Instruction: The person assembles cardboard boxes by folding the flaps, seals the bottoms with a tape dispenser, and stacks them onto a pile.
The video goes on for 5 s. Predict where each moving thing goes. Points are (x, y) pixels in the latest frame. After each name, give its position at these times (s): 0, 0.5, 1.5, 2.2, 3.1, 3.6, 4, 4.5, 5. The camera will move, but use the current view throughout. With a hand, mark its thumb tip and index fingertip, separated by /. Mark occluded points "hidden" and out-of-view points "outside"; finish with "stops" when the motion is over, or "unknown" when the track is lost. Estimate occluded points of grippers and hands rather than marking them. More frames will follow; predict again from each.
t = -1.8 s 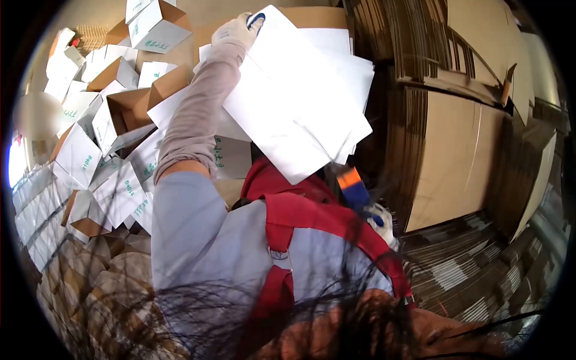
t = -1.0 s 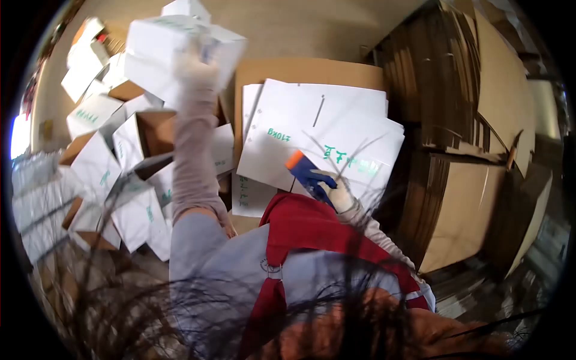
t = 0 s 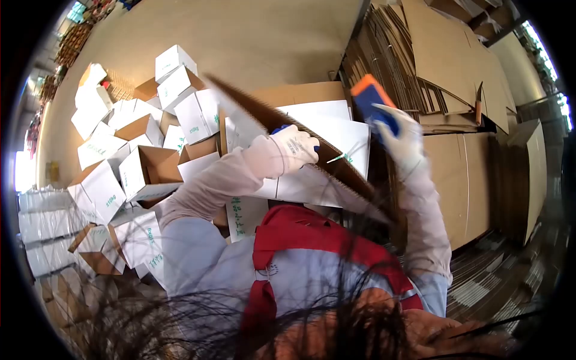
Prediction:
blue and orange tape dispenser: (374, 104) (361, 95) (376, 128) (341, 136) (300, 150) (306, 155) (307, 159) (296, 140) (288, 129)
white cardboard box with green print: (301, 157) (302, 145) (295, 150) (297, 149) (296, 149) (300, 150) (298, 152) (302, 150) (301, 155)
left hand: (303, 163)/(308, 162) (257, 162)/(261, 151) (302, 119)/(297, 106) (280, 90)/(269, 83) (280, 134)/(284, 136) (262, 105)/(271, 111) (288, 138)/(288, 141) (273, 113)/(272, 111) (261, 93)/(253, 90)
right hand: (381, 122)/(378, 106) (353, 110)/(358, 106) (355, 146)/(359, 145) (337, 165)/(331, 154) (318, 175)/(311, 166) (323, 173)/(319, 163) (326, 180)/(321, 169) (314, 164)/(309, 147) (304, 146)/(295, 132)

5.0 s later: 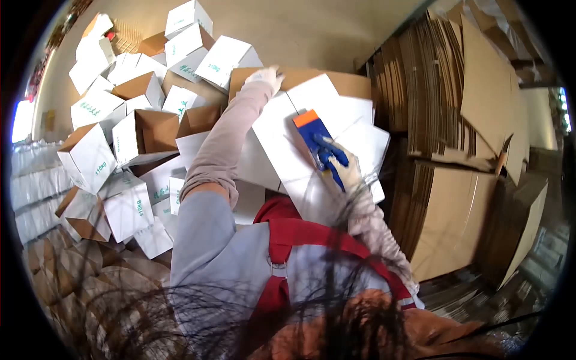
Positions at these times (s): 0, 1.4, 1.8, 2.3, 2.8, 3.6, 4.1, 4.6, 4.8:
blue and orange tape dispenser: (314, 136) (313, 192) (344, 230) (473, 175) (352, 91) (393, 148) (393, 141) (355, 137) (351, 142)
white cardboard box with green print: (312, 148) (154, 56) stops
white cardboard box with green print: (372, 147) (372, 147) (323, 160) (353, 176) (333, 159) (316, 172) (318, 162) (319, 153) (320, 152)
left hand: (286, 78)/(278, 71) (276, 90)/(272, 71) (313, 122)/(320, 107) (317, 150)/(326, 148) (323, 199)/(326, 182) (328, 219)/(324, 208) (310, 118)/(297, 100) (290, 85)/(283, 68) (312, 90)/(300, 82)
right hand: (329, 160)/(322, 142) (316, 199)/(310, 190) (344, 238)/(344, 231) (463, 203)/(467, 187) (334, 108)/(343, 101) (369, 166)/(374, 165) (369, 158)/(376, 154) (342, 166)/(338, 157) (348, 173)/(343, 160)

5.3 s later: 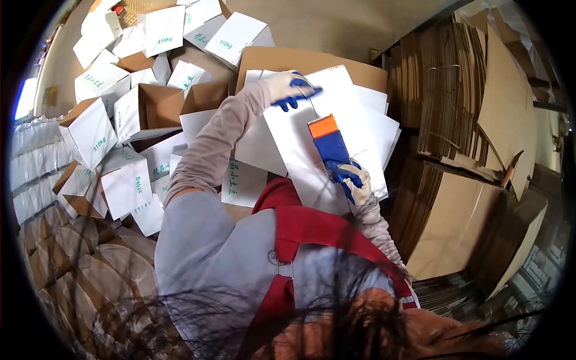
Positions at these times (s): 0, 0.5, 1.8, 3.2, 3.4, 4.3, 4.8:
blue and orange tape dispenser: (330, 146) (329, 153) (355, 230) (385, 219) (455, 222) (404, 147) (402, 144)
white cardboard box with green print: (324, 139) (320, 140) (318, 143) (205, 34) stops
white cardboard box with green print: (385, 135) (385, 135) (385, 135) (332, 142) (340, 170) (330, 159) (326, 152)
left hand: (311, 94)/(309, 85) (319, 126)/(317, 130) (336, 78)/(320, 67) (332, 110)/(335, 95) (331, 157)/(338, 144) (271, 175)/(288, 153) (332, 212)/(337, 199)
right hand: (341, 179)/(336, 169) (341, 187)/(336, 176) (357, 250)/(358, 241) (385, 234)/(390, 224) (441, 250)/(446, 234) (384, 158)/(392, 152) (379, 161)/(386, 156)

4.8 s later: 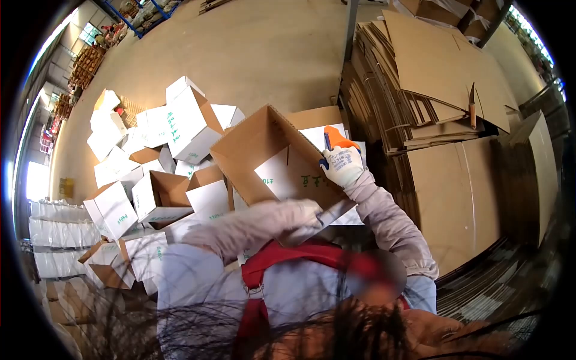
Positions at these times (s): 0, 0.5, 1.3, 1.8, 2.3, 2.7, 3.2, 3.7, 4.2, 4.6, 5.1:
blue and orange tape dispenser: (337, 141) (338, 137) (301, 155) (283, 174) (282, 172) (271, 151) (274, 158) (337, 241) (310, 216) (290, 197) (346, 242)
white cardboard box with green print: (284, 175) (289, 169) (293, 180) (295, 180) (294, 180) (299, 184) (303, 192) (302, 196) (248, 157) (133, 152) (133, 152)
left hand: (313, 227)/(317, 217) (265, 133)/(255, 119) (271, 122)/(263, 123) (265, 141)/(266, 150) (265, 151)/(271, 161) (256, 127)/(257, 125) (273, 127)/(267, 124) (275, 124)/(266, 125) (157, 133)/(151, 134) (222, 143)/(215, 134) (295, 156)/(295, 142)
right hand: (323, 163)/(330, 158) (324, 159)/(330, 154) (304, 180)/(299, 169) (296, 199)/(289, 189) (297, 198)/(290, 187) (283, 174)/(277, 163) (286, 178)/(280, 168) (340, 250)/(338, 243) (285, 198)/(286, 192) (298, 201)/(293, 195) (351, 248)/(351, 239)

